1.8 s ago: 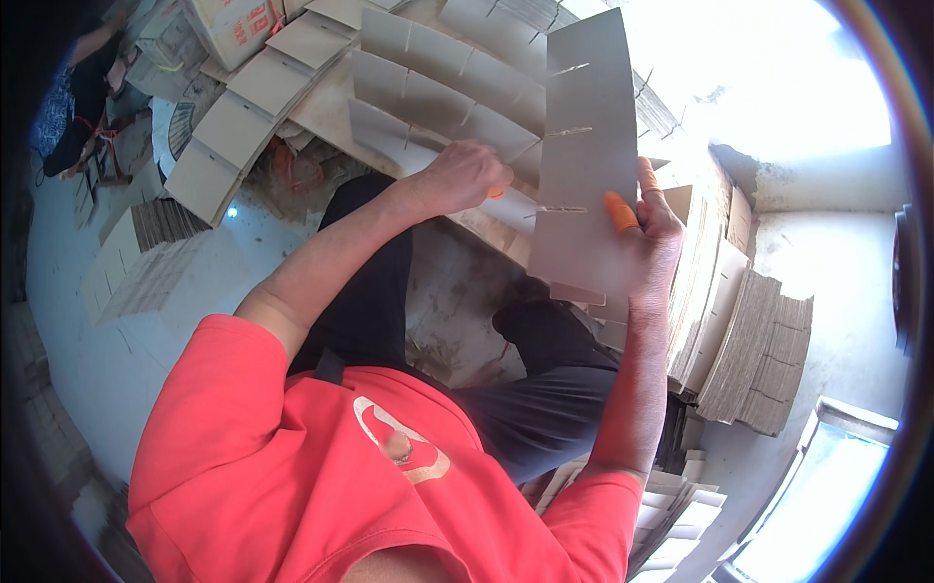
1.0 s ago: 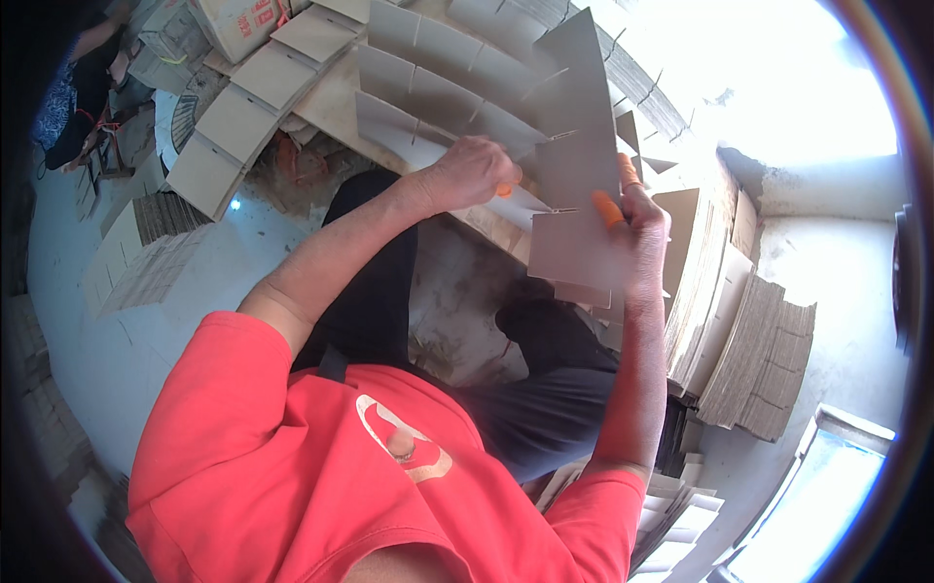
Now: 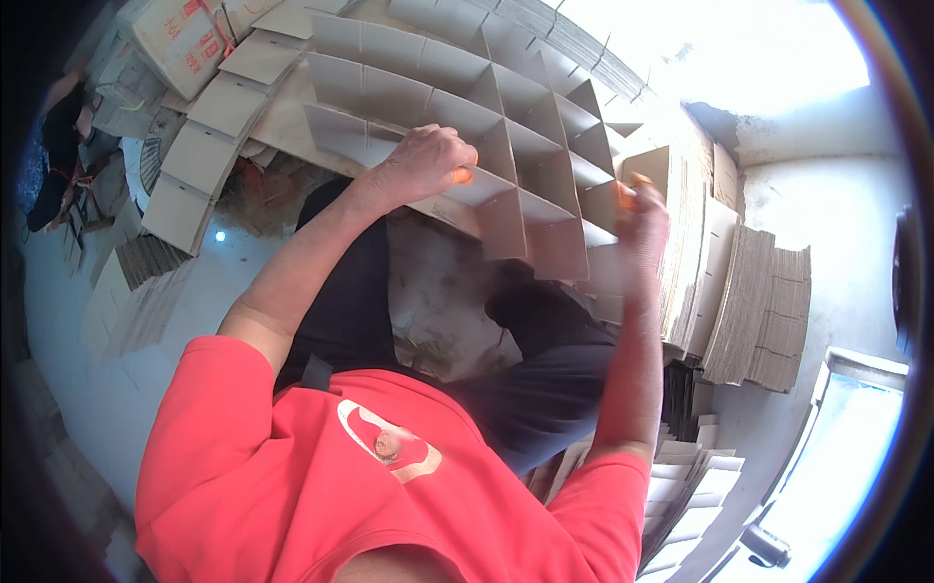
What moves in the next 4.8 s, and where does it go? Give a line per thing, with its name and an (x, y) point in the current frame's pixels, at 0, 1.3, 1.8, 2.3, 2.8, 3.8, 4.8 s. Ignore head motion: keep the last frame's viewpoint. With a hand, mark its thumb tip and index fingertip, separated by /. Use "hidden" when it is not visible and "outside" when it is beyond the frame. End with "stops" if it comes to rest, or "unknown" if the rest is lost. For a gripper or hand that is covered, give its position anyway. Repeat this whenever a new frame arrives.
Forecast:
cardboard divider grid: (474, 138) (424, 105) (408, 97) (411, 100) (469, 122) (481, 124) (477, 140)
short slotted cardboard strip: (644, 197) (446, 87) (372, 88) (363, 98) (366, 104) (418, 133) (359, 179)
short slotted cardboard strip: hidden hidden hidden hidden hidden (646, 219) (694, 203)
left hand: (460, 174)/(459, 168) (400, 152)/(400, 139) (403, 149)/(399, 142) (404, 145)/(400, 142) (405, 141)/(403, 141) (404, 143)/(409, 131) (400, 147)/(402, 117)
right hand: (617, 184)/(623, 183) (575, 89)/(591, 54) (514, 75)/(523, 39) (495, 68)/(494, 45) (463, 90)/(472, 66) (449, 120)/(454, 115) (699, 224)/(703, 239)

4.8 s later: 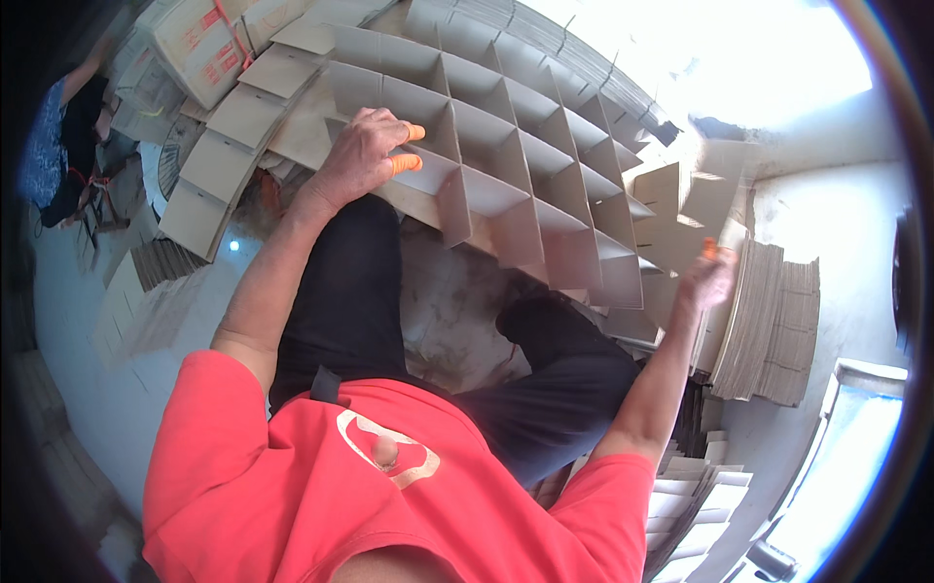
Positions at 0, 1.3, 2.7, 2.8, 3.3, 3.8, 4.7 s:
cardboard divider grid: (489, 157) (461, 132) (461, 118) (461, 117) (461, 129) (453, 154) outside
short slotted cardboard strip: (703, 219) (385, 88) (372, 99) (370, 99) (386, 119) hidden hidden
left hand: (414, 163)/(416, 133) (369, 137)/(367, 135) (376, 123)/(377, 119) (379, 126)/(379, 120) (377, 125)/(381, 117) (417, 122)/(461, 62) (375, 11)/outside
right hand: (708, 239)/(712, 254) (439, 56)/(438, 40) (411, 94)/(428, 74) (417, 122)/(430, 93) (405, 163)/(413, 125) (508, 158)/(519, 158) (716, 198)/(750, 188)

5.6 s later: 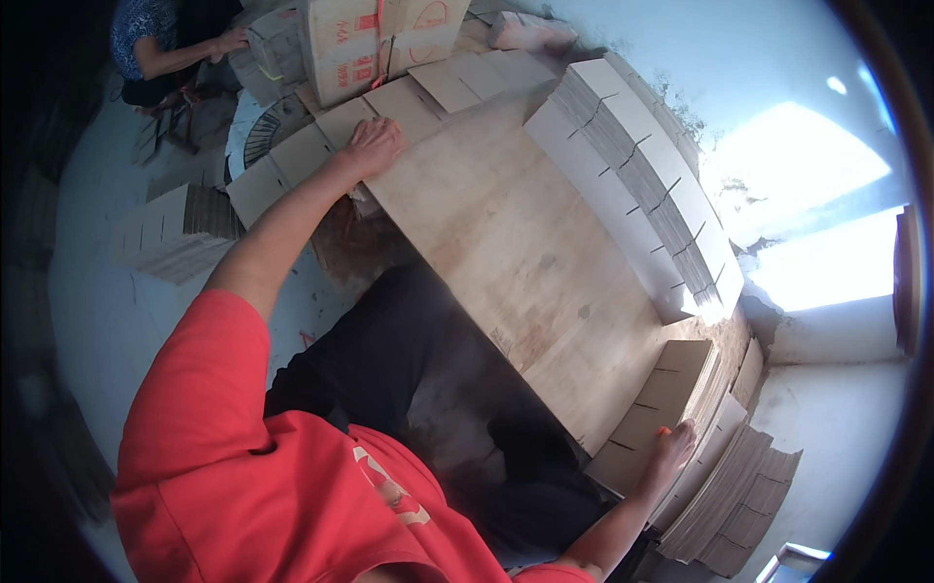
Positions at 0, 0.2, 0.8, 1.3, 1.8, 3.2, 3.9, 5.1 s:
short slotted cardboard strip: (652, 412) (660, 412) (765, 366) (725, 368) (710, 364) (737, 355) (724, 353) (729, 347)
long slotted cardboard strip: (660, 168) (660, 168) (660, 168) (665, 176) (677, 203) (588, 270) (611, 298) (594, 296)
long slotted cardboard strip: hidden hidden hidden hidden hidden (687, 204) (667, 178) (614, 267)
left hand: (390, 146)/(390, 138) (416, 152)/(411, 141) (660, 249)/(671, 218) (686, 237)/(683, 236) (699, 238)/(698, 224) (617, 357)/(627, 347) (691, 239)/(689, 240) (633, 356)/(637, 350)
right hand: (667, 432)/(678, 431) (671, 430)/(682, 435) (743, 392)/(751, 388) (710, 381)/(708, 381) (701, 379)/(701, 382) (699, 368)/(696, 371) (686, 365)/(684, 370) (704, 369)/(701, 371)

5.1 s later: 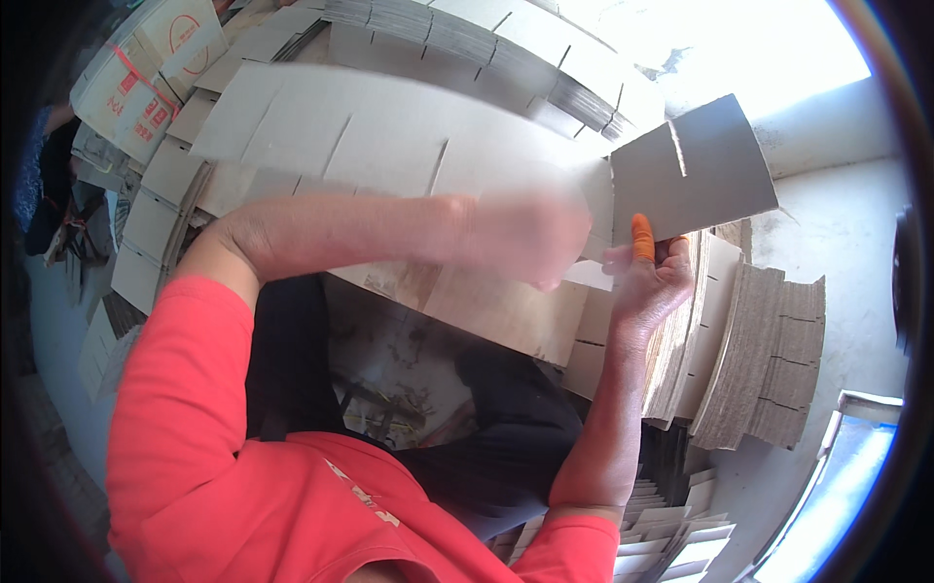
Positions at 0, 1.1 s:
long slotted cardboard strip: (409, 146) (462, 193)
long slotted cardboard strip: (504, 20) (458, 10)
left hand: (537, 238)/(536, 229) (596, 71)/(610, 61)

